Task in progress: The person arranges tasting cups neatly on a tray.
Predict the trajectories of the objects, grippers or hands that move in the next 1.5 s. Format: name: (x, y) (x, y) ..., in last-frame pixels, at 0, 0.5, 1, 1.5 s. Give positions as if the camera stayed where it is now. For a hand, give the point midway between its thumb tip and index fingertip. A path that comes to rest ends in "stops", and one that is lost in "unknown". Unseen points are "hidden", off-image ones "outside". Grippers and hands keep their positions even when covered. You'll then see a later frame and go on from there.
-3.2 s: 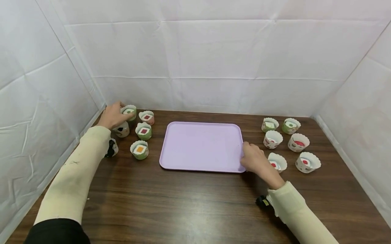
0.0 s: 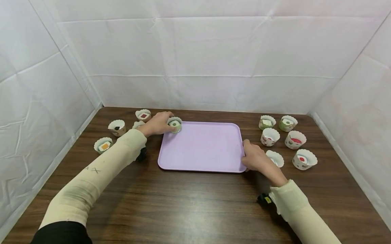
left hand: (178, 122) (178, 122) (178, 122) (170, 118)

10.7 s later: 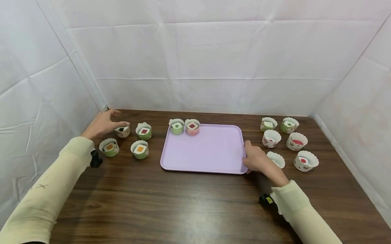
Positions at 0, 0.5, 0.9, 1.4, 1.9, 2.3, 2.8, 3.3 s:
cream paper cup with black-centered sushi: (122, 129) (122, 129) (122, 129) (121, 125) (126, 119) (139, 115) (161, 112) (181, 111)
left hand: (129, 118) (130, 125) (129, 125) (129, 122) (135, 115) (147, 113) (169, 110) (188, 110)

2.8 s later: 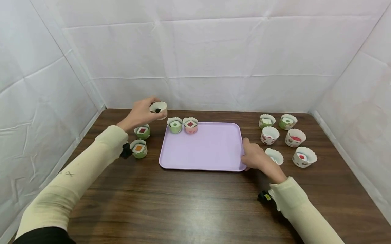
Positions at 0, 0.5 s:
cream paper cup with black-centered sushi: (159, 110) (178, 109)
left hand: (167, 109) (186, 109)

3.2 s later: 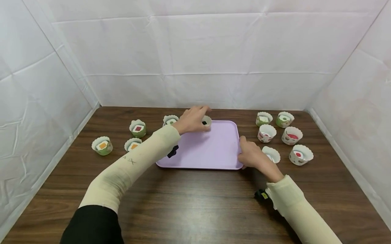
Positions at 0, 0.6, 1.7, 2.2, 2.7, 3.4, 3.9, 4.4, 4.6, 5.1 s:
green paper cup with red-centered sushi: (138, 129) (138, 129) (138, 129) (138, 129) (137, 129) (138, 128) (136, 126) (136, 122) (136, 122) (148, 120)
left hand: (212, 119) (200, 119) (141, 115) (142, 120) (143, 126) (142, 125) (141, 122) (139, 118) (140, 118) (152, 117)

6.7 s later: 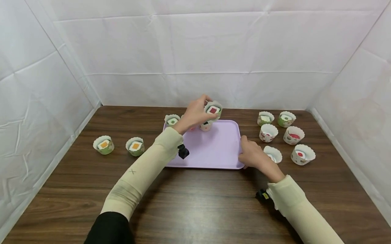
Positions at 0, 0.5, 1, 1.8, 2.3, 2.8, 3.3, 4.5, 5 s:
green paper cup with red-centered sushi: (213, 110) (225, 117) (224, 123) stops
left hand: (215, 109) (227, 117) (226, 121) (227, 120) (219, 118) (192, 118) (144, 123) (113, 140) (113, 140)

